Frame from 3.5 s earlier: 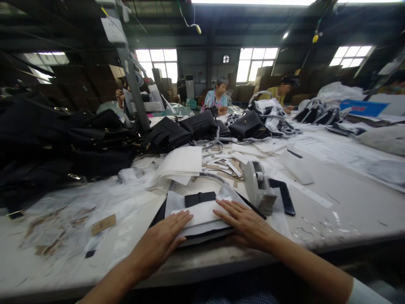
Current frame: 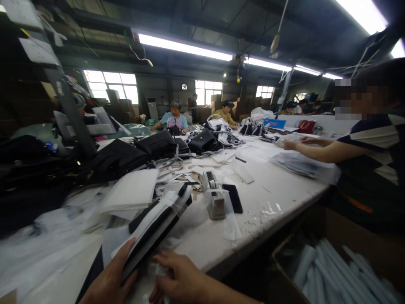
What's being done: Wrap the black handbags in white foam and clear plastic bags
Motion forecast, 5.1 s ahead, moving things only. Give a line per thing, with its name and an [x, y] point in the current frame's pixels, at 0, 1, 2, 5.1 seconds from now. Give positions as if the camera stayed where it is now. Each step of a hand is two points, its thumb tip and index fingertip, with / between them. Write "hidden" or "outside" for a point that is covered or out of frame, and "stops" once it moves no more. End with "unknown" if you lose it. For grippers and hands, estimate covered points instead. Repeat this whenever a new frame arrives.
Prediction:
black handbag: [144, 235] [148, 230] [173, 224] hidden
folded white foam sheet: [144, 226] [146, 222] [171, 222] hidden
clear plastic strip: [174, 203] hidden [199, 202] hidden
left hand: [130, 265]/[131, 240] [118, 272]/[120, 244] [148, 269]/[164, 239] unknown

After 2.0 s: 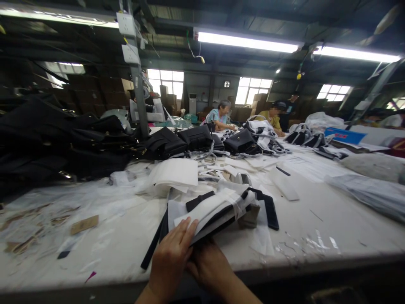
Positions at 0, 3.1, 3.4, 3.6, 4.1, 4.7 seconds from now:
black handbag: [206, 213] hidden [191, 228] [188, 230] [200, 225] [200, 227]
folded white foam sheet: [204, 210] hidden [195, 227] [185, 232] [202, 223] [202, 224]
clear plastic strip: [234, 201] hidden [228, 226] [225, 207] [228, 220] [229, 220]
clear plastic strip: hidden [179, 200] [177, 196] [178, 214] [183, 231] [185, 240]
right hand: [183, 263]/[179, 238] [185, 204]/[177, 202] [186, 202]/[181, 202] [189, 223]/[186, 224] [191, 251]/[183, 253] [198, 261]/[188, 260]

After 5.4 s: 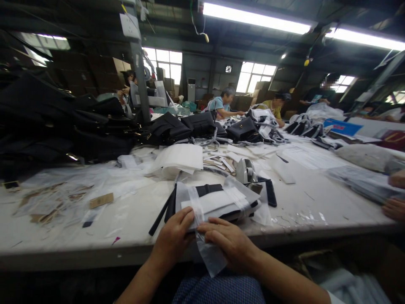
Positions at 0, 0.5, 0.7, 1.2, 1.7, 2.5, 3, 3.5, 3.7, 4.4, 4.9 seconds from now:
folded white foam sheet: [212, 202] [212, 201] [213, 198] [213, 197] [218, 194] [217, 197] [214, 202] [213, 201] [213, 200] [211, 199] [208, 197]
clear plastic strip: [201, 226] [199, 222] [196, 219] [194, 209] [195, 206] [197, 206] [197, 211] [197, 229] [198, 240] [195, 229] [195, 224]
left hand: [191, 227]/[196, 213] [187, 226]/[196, 219] [188, 227]/[195, 219] [190, 227]/[197, 214] [187, 221]/[195, 216] [191, 225]/[201, 218] [187, 230]/[198, 222] [186, 231]/[197, 224] [184, 228]/[197, 221] [183, 226]/[194, 219] [182, 226]/[193, 217]
right hand: [212, 246]/[203, 245] [221, 227]/[210, 224] [199, 230]/[197, 215] [201, 217]/[201, 216] [199, 221]/[200, 213] [200, 219]/[201, 218] [218, 253]/[205, 246] [205, 255]/[198, 252] [206, 262]/[198, 259] [197, 267]/[193, 266] unknown

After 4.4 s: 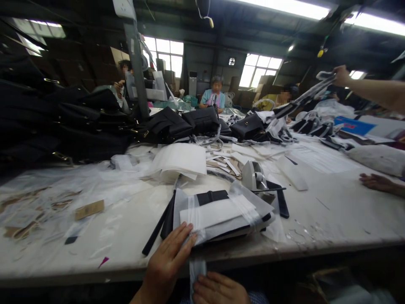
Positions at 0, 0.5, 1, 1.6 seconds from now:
black handbag: [217, 215] [213, 210] [214, 211] [208, 214]
folded white foam sheet: [216, 213] [213, 210] [214, 211] [222, 203]
clear plastic strip: [247, 209] [242, 205] [243, 207] [240, 205]
clear plastic strip: [197, 249] [197, 245] [196, 240] [194, 226]
left hand: [183, 248]/[196, 238] [182, 247]/[195, 235] [180, 245]/[195, 235] [176, 246]/[189, 233]

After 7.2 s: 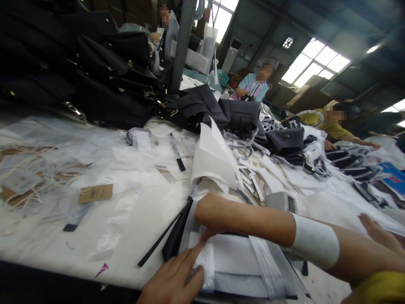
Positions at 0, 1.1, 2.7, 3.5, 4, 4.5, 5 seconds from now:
black handbag: [231, 258] hidden [235, 265] [238, 244] [279, 283] [276, 273] [278, 273]
clear plastic strip: [267, 266] hidden [277, 275] hidden hidden hidden hidden
clear plastic strip: [206, 263] hidden [209, 263] [244, 278] [272, 290] [269, 279] [270, 278]
right hand: [201, 243]/[204, 227] [202, 234]/[198, 209] unknown

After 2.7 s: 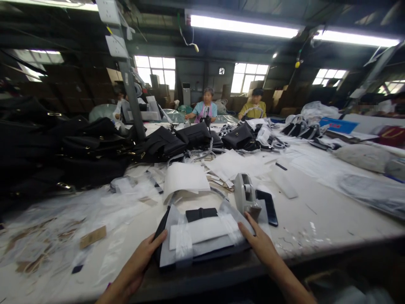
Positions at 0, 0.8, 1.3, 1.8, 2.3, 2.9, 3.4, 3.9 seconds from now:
black handbag: [202, 234] [200, 219] [215, 223] [215, 219] [216, 218] [221, 218] [219, 220] [216, 223]
clear plastic strip: [183, 241] [200, 234] [212, 229] [212, 225] [212, 224] [216, 222] [214, 224] [210, 228]
left hand: [168, 227]/[172, 230] [195, 257]/[181, 236] [211, 270]/[211, 246] [173, 242]/[175, 242] [147, 218]/[150, 213] [180, 198]/[179, 197] [185, 216]/[184, 215] [112, 248]/[114, 252]

